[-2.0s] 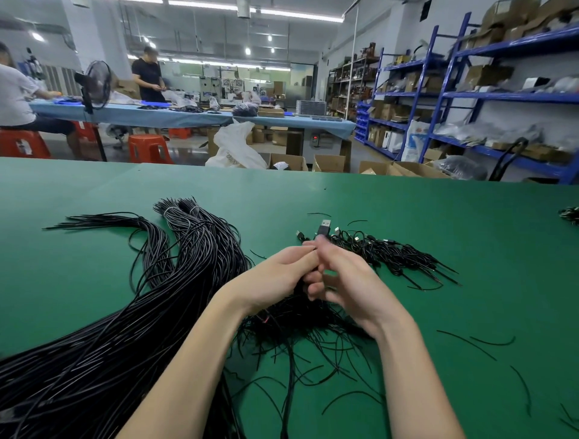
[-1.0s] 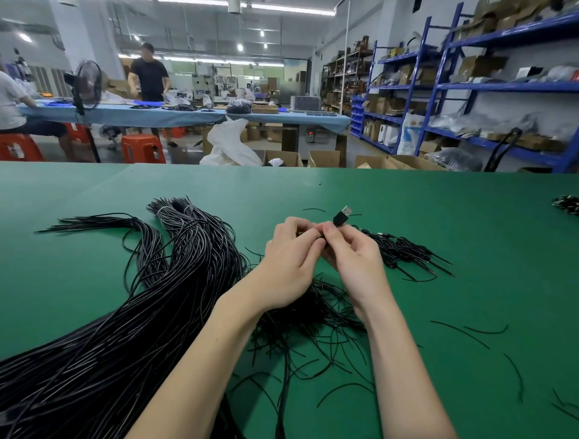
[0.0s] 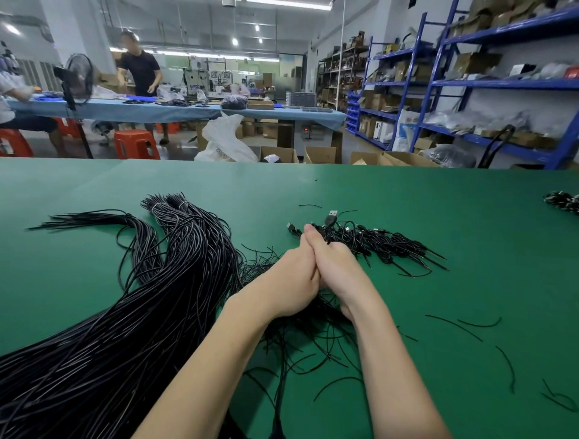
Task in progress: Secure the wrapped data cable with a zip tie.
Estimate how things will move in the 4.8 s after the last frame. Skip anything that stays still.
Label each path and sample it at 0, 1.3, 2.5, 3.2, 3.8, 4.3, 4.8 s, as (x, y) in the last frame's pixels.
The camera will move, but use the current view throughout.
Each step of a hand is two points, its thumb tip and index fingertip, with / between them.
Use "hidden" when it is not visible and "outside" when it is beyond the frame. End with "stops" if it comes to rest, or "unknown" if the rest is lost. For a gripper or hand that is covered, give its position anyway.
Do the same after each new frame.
black USB data cable: (326, 230) (329, 224) (313, 242) (317, 259) (293, 236) (294, 235) (308, 237)
thin black tie: hidden hidden hidden hidden hidden (323, 287) (308, 248)
left hand: (319, 256)/(319, 237) (328, 250)/(336, 249) (316, 248)/(318, 263) (322, 250)/(328, 264) (292, 242)/(288, 256) (292, 239)/(288, 255) (305, 244)/(303, 259)
right hand: (306, 224)/(302, 260) (326, 226)/(304, 240) (319, 232)/(321, 242) (315, 236)/(304, 247) (312, 293)/(315, 290) (323, 289)/(323, 289) (307, 245)/(322, 244)

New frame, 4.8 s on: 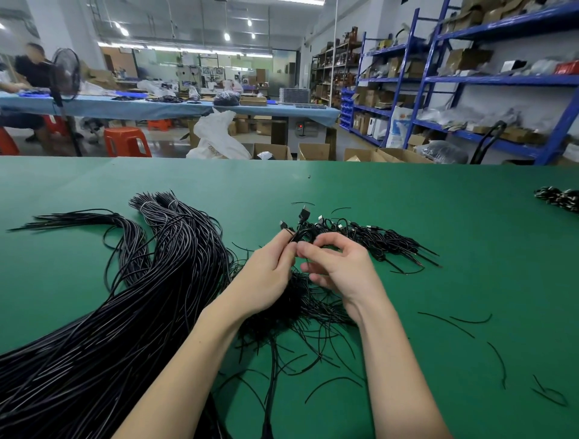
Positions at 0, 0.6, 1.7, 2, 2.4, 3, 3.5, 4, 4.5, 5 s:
black USB data cable: (298, 235) (308, 249) (310, 246) (316, 252) (327, 297) (328, 328) (319, 263) (309, 252) (304, 245) (301, 254)
thin black tie: (298, 246) (300, 252) (303, 257) (307, 265) (325, 282) (323, 301) (320, 259) (313, 252) (314, 241) (311, 248)
left hand: (295, 242)/(293, 258) (297, 253)/(301, 268) (303, 238)/(294, 258) (308, 240)/(302, 261) (321, 286)/(318, 300) (325, 323)/(331, 316) (314, 261)/(315, 261) (309, 249)/(311, 250) (308, 245)/(310, 239) (300, 236)/(302, 246)
right hand: (296, 244)/(312, 242) (295, 257)/(299, 258) (303, 262)/(304, 257) (308, 279)/(305, 272) (324, 301)/(331, 281) (321, 307)/(331, 292) (323, 256)/(331, 250) (315, 249)/(323, 247) (311, 250)/(311, 243) (316, 250)/(314, 247)

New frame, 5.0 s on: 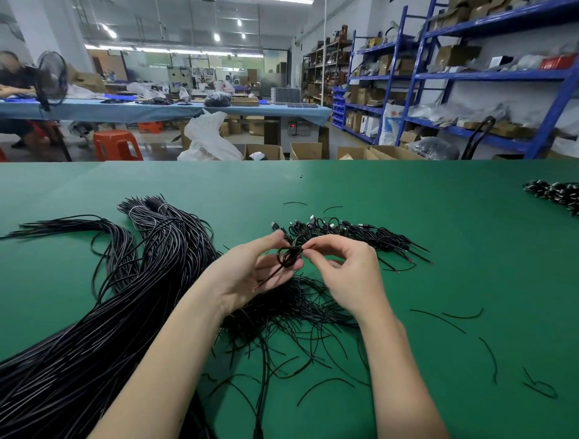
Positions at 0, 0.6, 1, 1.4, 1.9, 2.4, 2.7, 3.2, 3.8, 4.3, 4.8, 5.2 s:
black USB data cable: (289, 256) (289, 258) (290, 265) (291, 270) (288, 266) (300, 251) (282, 246) (289, 246) (284, 241) (287, 241) (294, 257) (298, 248)
thin black tie: (299, 250) (294, 253) (297, 260) (300, 266) (296, 258) (305, 259) (289, 244) (295, 244) (291, 239) (289, 237) (304, 248) (304, 251)
left hand: (287, 237)/(290, 247) (290, 258)/(298, 252) (296, 266)/(302, 259) (300, 270)/(301, 262) (296, 265)/(305, 263) (302, 263)/(301, 248) (291, 249)/(293, 247) (290, 247)/(293, 236) (279, 244)/(283, 236) (283, 247)/(289, 239) (293, 253)/(296, 249) (304, 255)/(299, 254)
right hand: (305, 251)/(302, 248) (296, 255)/(298, 247) (293, 263)/(302, 258) (299, 269)/(300, 264) (293, 265)/(298, 261) (302, 263)/(300, 262) (298, 255)/(293, 239) (291, 249)/(290, 250) (303, 246)/(298, 223) (294, 232)/(294, 239) (303, 237)/(302, 245) (308, 233)/(311, 239)

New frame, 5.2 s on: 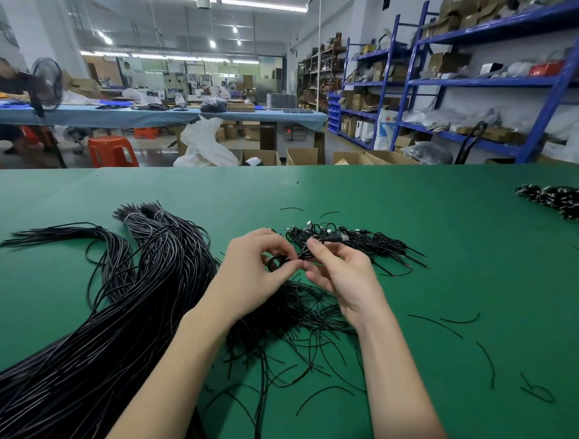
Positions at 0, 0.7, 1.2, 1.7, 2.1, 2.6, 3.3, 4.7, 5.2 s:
black USB data cable: (297, 255) (303, 259) (287, 259) (282, 266) (279, 270) (277, 267) (280, 253) stops
thin black tie: (303, 258) (302, 259) (292, 257) (287, 263) (286, 263) (283, 260) (285, 250) (280, 249) (277, 249)
left hand: (303, 262)/(298, 261) (295, 264)/(296, 266) (288, 262)/(288, 256) (285, 265)/(289, 263) (287, 264)/(302, 264) (285, 258)/(291, 261) (278, 248)/(275, 238) (275, 247)/(271, 231) (273, 243)/(267, 234)
right hand: (307, 240)/(310, 246) (307, 251)/(306, 249) (298, 264)/(295, 245) (287, 266)/(284, 252) (286, 263)/(284, 254) (284, 262)/(289, 259) (289, 250)/(285, 252) (276, 252)/(272, 254) (283, 255)/(276, 247)

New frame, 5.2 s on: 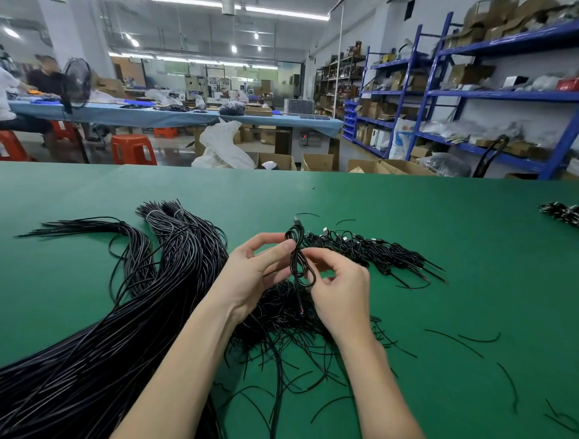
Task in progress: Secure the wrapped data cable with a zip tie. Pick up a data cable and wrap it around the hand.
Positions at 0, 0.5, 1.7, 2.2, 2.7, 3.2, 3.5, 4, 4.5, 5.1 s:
black USB data cable: (299, 256) (309, 260) (302, 265) (308, 281) (311, 286) (296, 265) (292, 271) (297, 240) (284, 246) (301, 243)
thin black tie: (298, 253) (306, 258) (303, 261) (301, 276) (298, 279) (293, 259) (295, 264) hidden hidden hidden
left hand: (295, 247)/(289, 238) (302, 251)/(295, 239) (308, 263)/(308, 253) (302, 280)/(299, 273) (296, 289)/(284, 294) (290, 257)/(290, 254) (291, 263)/(295, 263) (274, 265)/(270, 259) (279, 281)/(274, 277) (280, 281)/(275, 277)
right hand: (303, 260)/(297, 252) (302, 266)/(296, 265) (308, 254)/(306, 253) (307, 264)/(304, 269) (308, 265)/(306, 274) (295, 260)/(295, 248) (292, 266)/(295, 249) (305, 230)/(304, 228) (297, 250)/(289, 244) (314, 257)/(310, 252)

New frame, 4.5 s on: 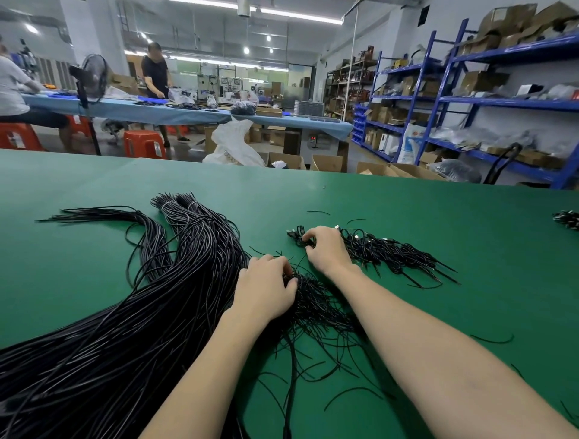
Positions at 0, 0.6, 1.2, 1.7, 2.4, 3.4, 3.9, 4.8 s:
black USB data cable: (304, 238) (320, 236) (336, 251) stops
black USB data cable: (294, 360) (294, 360) (294, 360) (294, 360) (310, 287) (305, 260) (317, 252) (313, 247)
left hand: (296, 273)/(290, 270) (297, 274)/(291, 270) (299, 274)/(291, 271) (238, 278)/(238, 271) (299, 264)/(300, 262) (306, 221)/(329, 245) (312, 201)/(337, 205) (280, 173)/(322, 165)
right hand: (312, 245)/(304, 240) (328, 253)/(324, 248) (315, 251)/(313, 243) (306, 281)/(300, 279) (301, 268)/(305, 263) (300, 273)/(302, 263) (304, 264)/(296, 290) (326, 268)/(320, 286)

